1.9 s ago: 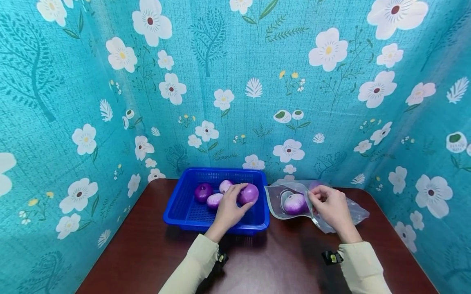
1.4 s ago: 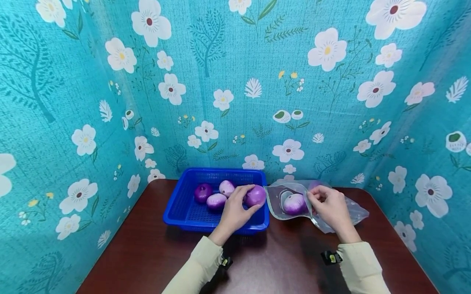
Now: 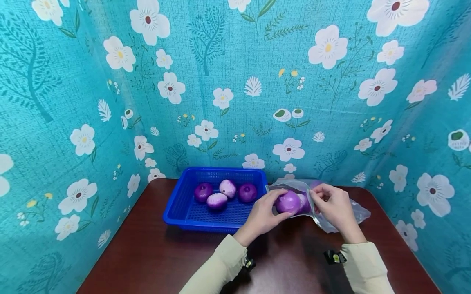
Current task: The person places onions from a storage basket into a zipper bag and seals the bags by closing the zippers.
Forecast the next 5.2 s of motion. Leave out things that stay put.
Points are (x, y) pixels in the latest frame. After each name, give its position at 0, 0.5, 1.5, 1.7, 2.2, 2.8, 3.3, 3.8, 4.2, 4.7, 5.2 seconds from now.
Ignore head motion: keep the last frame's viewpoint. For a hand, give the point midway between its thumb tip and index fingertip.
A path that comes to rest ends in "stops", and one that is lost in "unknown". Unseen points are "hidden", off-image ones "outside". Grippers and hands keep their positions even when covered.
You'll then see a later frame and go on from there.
clear zipper bag: (313, 203) (316, 203) (310, 202) (310, 202) (305, 200) (303, 198) (301, 198) (292, 199) stops
light purple onion: (288, 203) (299, 206) (291, 207) (292, 206) (292, 205) (295, 204) (297, 197) (292, 208) stops
left hand: (295, 203) (303, 207) (280, 194) (279, 193) (279, 186) (279, 180) (277, 177) (266, 182) (231, 190) (225, 204) (225, 205)
right hand: (315, 194) (316, 192) (324, 188) (324, 189) (330, 188) (332, 187) (327, 189) (308, 193) stops

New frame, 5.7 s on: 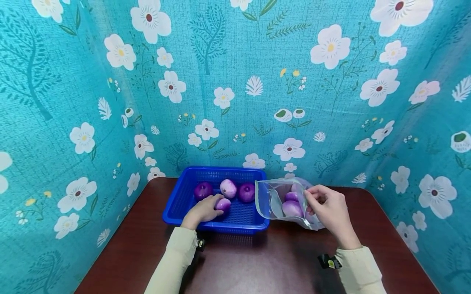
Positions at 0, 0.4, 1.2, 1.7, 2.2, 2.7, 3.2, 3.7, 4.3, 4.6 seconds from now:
purple and white onion: (222, 205) (223, 194) (255, 192) (269, 199) (286, 210) stops
left hand: (228, 205) (228, 195) (260, 194) (275, 202) (272, 202) (248, 192) (217, 173) (230, 178) (233, 187) (234, 188)

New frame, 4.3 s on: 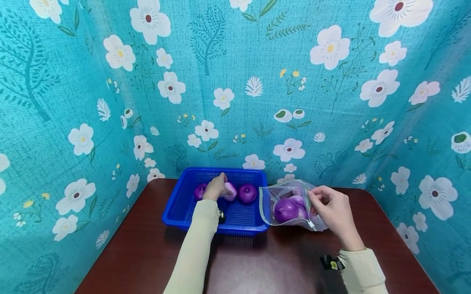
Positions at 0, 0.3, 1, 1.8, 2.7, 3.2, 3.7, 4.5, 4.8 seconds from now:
pale-topped purple onion: (229, 192) (229, 193) (238, 174) (267, 204) (276, 195) (275, 200) stops
left hand: (233, 188) (234, 189) (244, 173) (274, 207) (280, 201) (277, 204) (268, 203) (227, 183) (236, 175)

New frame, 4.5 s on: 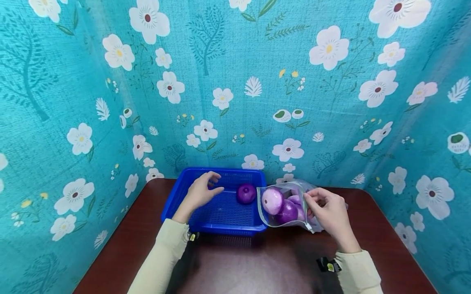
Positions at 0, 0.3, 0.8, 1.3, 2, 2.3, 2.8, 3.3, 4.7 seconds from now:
dark purple onion: (246, 194) (246, 194) (246, 194) (248, 193) (249, 195) (247, 185) (244, 177) (243, 198) (287, 206)
left hand: (226, 183) (235, 175) (249, 182) (251, 191) (251, 196) (250, 185) (249, 177) (247, 200) (292, 206)

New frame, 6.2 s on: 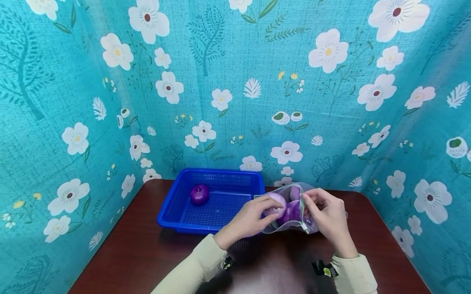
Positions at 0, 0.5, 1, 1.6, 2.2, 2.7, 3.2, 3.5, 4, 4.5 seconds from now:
left hand: (285, 212) (257, 210) (238, 219) (238, 226) (240, 228) (235, 217) (212, 189) (209, 178) (207, 194) (209, 195)

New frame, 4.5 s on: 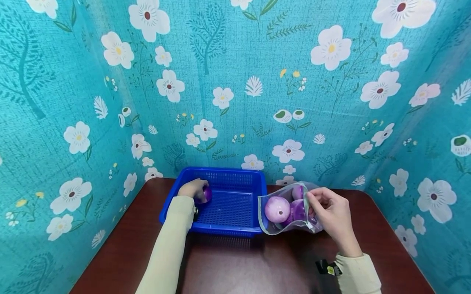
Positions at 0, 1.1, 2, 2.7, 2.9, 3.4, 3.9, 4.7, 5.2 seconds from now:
dark purple onion: (203, 194) (254, 193) (278, 209) (282, 207) (284, 206) (294, 201) stops
left hand: (211, 194) (264, 197) (286, 213) (289, 211) (291, 211) (290, 206) (288, 207) (273, 199) (271, 198)
right hand: (311, 196) (311, 195) (314, 196) (315, 196) (314, 195) (313, 195) (313, 195) (313, 196) (309, 213)

